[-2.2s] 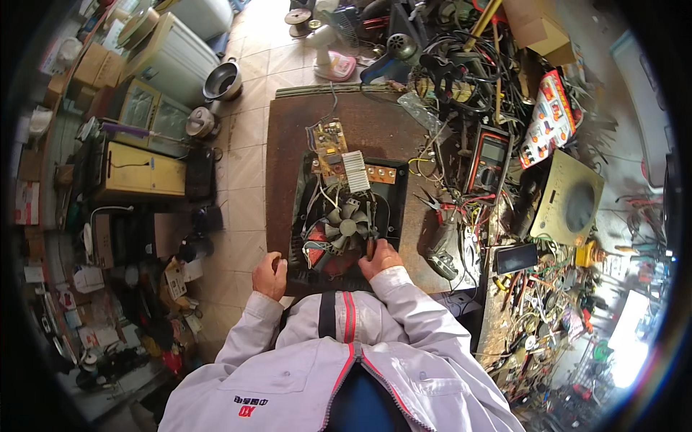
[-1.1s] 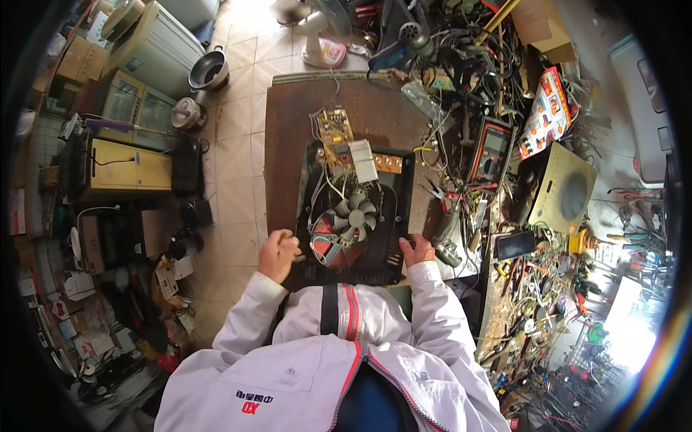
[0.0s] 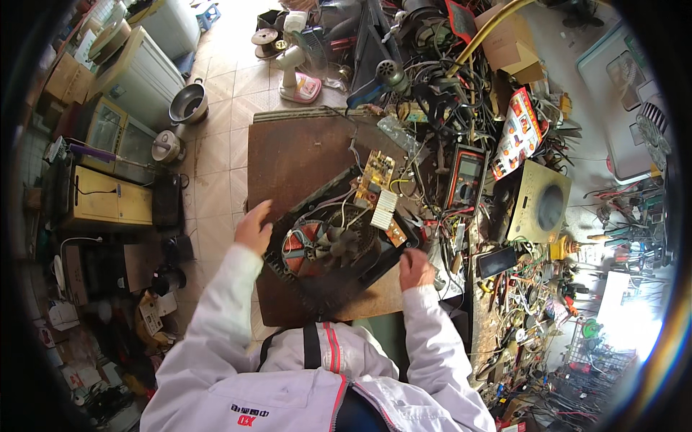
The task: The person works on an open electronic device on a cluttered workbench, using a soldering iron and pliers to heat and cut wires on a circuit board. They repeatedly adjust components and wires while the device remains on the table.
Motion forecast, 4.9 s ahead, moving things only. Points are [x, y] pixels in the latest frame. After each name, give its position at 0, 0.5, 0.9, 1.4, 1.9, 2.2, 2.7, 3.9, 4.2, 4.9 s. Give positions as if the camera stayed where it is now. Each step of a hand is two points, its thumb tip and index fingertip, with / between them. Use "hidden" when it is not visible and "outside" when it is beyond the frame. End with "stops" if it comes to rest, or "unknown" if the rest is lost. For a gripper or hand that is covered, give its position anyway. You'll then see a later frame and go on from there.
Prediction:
black cooker base casing: [337, 240] [328, 244] [306, 243] [320, 233] [314, 234] [310, 241] [308, 237] [301, 235] stops
round copper induction coil: [307, 248] [307, 248] [307, 248] [307, 248] [307, 248] [307, 248] [307, 248] [304, 215] [240, 255] [247, 246]
yellow circuit board with heatsink: [375, 181] [375, 181] [375, 181] [373, 183] [373, 202] [383, 208] [382, 201] [373, 199] [318, 191] [301, 200]
left hand: [268, 226]/[268, 203] [278, 277]/[274, 259] [249, 210]/[258, 194] [251, 196]/[249, 177] [296, 280]/[285, 269] [268, 275]/[266, 253] [265, 253]/[251, 237] [292, 223]/[280, 214] [212, 261]/[204, 261] [239, 245]/[228, 248]
right hand: [401, 255]/[405, 250] [401, 236]/[409, 234] [348, 299]/[354, 301] [373, 185]/[387, 190] [375, 166]/[383, 167] [391, 180]/[397, 178] [380, 182]/[387, 181] [378, 155]/[391, 166] [328, 147]/[333, 162] [323, 180]/[328, 174]

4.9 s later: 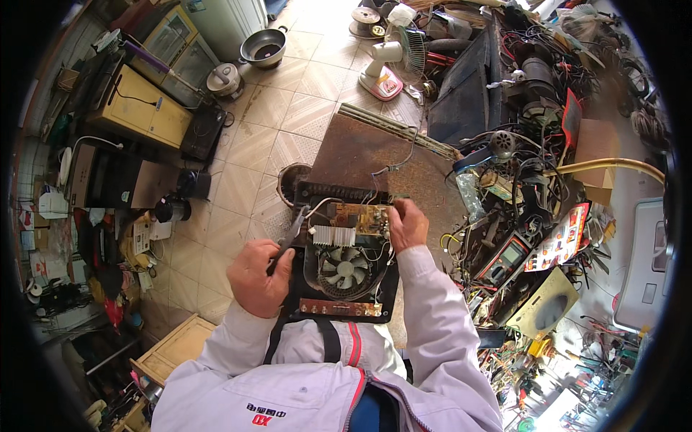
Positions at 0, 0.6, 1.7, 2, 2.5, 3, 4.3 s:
round copper induction coil: [285, 242] [337, 256] [329, 246] [295, 218] [285, 217] stops
left hand: [288, 253]/[277, 253] [361, 270]/[356, 267] [315, 270]/[311, 243] [282, 226]/[283, 217] [269, 235]/[271, 231] [269, 240]/[271, 240] [282, 253]/[284, 249]
right hand: [387, 208]/[392, 202] [359, 252]/[353, 253] [361, 220]/[350, 222] [403, 259]/[403, 261] [376, 281]/[381, 279] [358, 270]/[363, 260] [339, 281]/[348, 259]

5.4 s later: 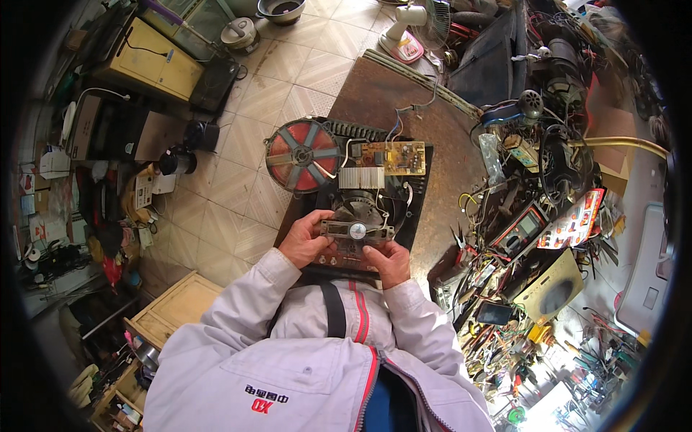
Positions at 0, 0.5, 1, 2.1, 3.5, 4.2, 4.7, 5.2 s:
black cooling fan: [357, 229] [359, 230] [401, 239] [358, 226] [365, 224] [358, 222] stops
worn electric screwdriver: [449, 270] [449, 270] [449, 270] [449, 270] [449, 270] [450, 276] [453, 281] [455, 310]
left hand: [329, 237]/[335, 215] [333, 233]/[342, 215] [323, 230]/[331, 216] [342, 236]/[349, 216] [356, 235]/[363, 221] [305, 231]/[306, 226] [436, 246]/[437, 242] [433, 233]/[443, 226]
right hand: [363, 249]/[364, 245] [380, 249]/[388, 225] [419, 262]/[424, 242] [383, 237]/[383, 222] [385, 266]/[388, 259] [437, 290]/[450, 285] [423, 297]/[445, 284] [424, 323]/[435, 310]

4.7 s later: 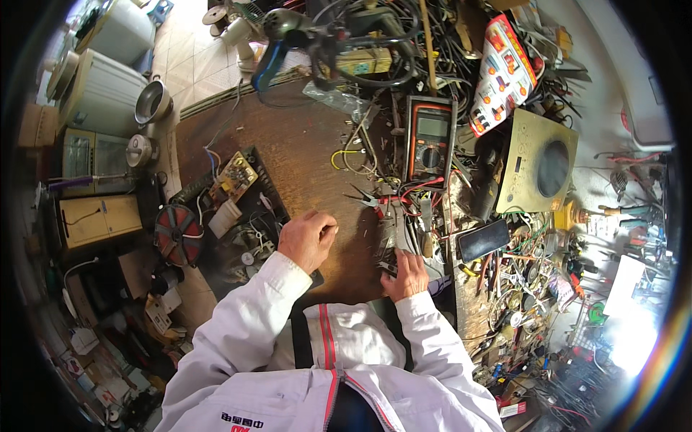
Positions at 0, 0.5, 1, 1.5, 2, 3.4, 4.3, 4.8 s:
worn electric screwdriver: [389, 246] [397, 281] [399, 281] [396, 288] [399, 283] [334, 313] [283, 344] [297, 298]
red-handled pliers: [375, 203] [375, 203] [387, 215] [389, 212] [382, 221] stops
left hand: [334, 228]/[330, 224] [348, 208]/[352, 195] [357, 227]/[359, 222] [373, 207]/[376, 201] [344, 169]/[344, 166] [239, 265]/[248, 257] [258, 283]/[268, 281] [278, 264]/[288, 258]
right hand: [386, 273]/[398, 248] [389, 304]/[401, 282] [389, 299]/[403, 280] [381, 306]/[397, 298] [387, 305]/[401, 296] [352, 332]/[360, 312] [333, 348]/[330, 326] [329, 316]/[339, 292]

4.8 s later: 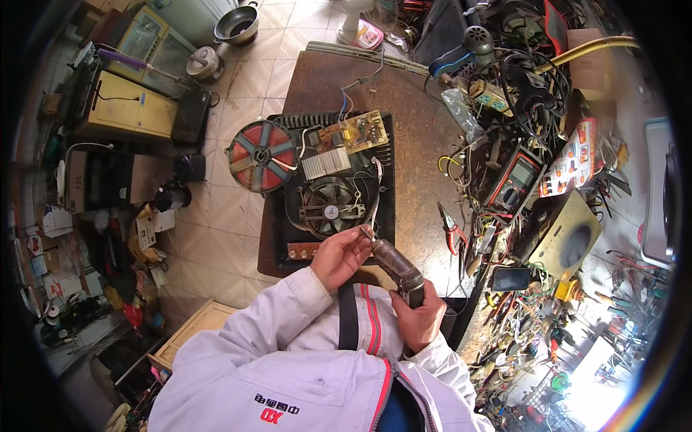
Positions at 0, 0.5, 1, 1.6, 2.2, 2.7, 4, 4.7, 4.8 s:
worn electric screwdriver: [398, 267] [396, 243] [399, 238] [401, 238] [393, 232] [394, 231] [451, 292] [440, 289] [439, 289]
left hand: [354, 230]/[366, 228] [364, 223]/[373, 219] [364, 224]/[372, 223] [365, 226]/[372, 224] [355, 232]/[362, 229] [355, 231]/[363, 228] [409, 238]/[408, 236] [439, 152]/[439, 150] [435, 148]/[436, 143]
right hand: [393, 294]/[411, 276] [397, 268]/[411, 250] [402, 264]/[413, 245] [406, 263]/[414, 244] [403, 257]/[412, 231] [403, 258]/[412, 230] [452, 312]/[464, 293] [451, 305]/[455, 298] [450, 305]/[454, 298]

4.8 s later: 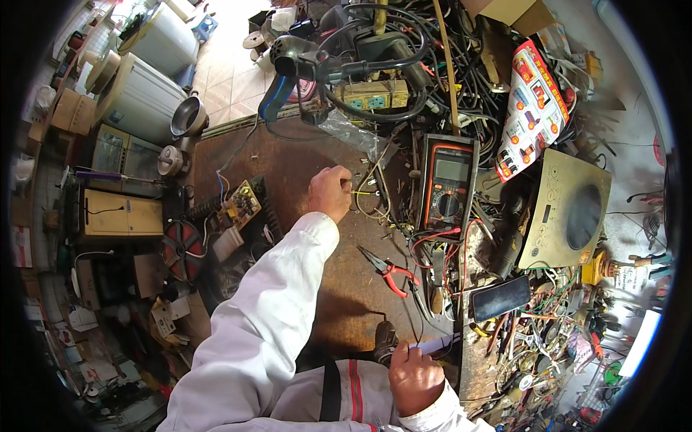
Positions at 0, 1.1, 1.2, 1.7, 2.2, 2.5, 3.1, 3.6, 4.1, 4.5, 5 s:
worn electric screwdriver: [386, 341] [376, 343] [354, 349] [263, 358] [252, 363] [256, 346] [303, 355] [420, 334] [412, 327] [429, 288] [427, 298]
left hand: [347, 183]/[347, 178] [279, 303]/[287, 298] [252, 322]/[261, 320] [221, 320]/[232, 325] [229, 314]/[236, 321] [227, 307]/[233, 315] [247, 298]/[250, 302] [348, 284]/[353, 282] [375, 236]/[376, 229] [395, 243]/[403, 235] [386, 244]/[387, 235]
right hand: [404, 357]/[409, 349] [375, 374]/[390, 349] [354, 382]/[367, 356] [272, 387]/[273, 357] [272, 387]/[259, 363] [257, 374]/[265, 349] [301, 379]/[319, 357] [405, 357]/[431, 345] [402, 350]/[423, 335] [416, 312]/[441, 296] [417, 321]/[438, 305]

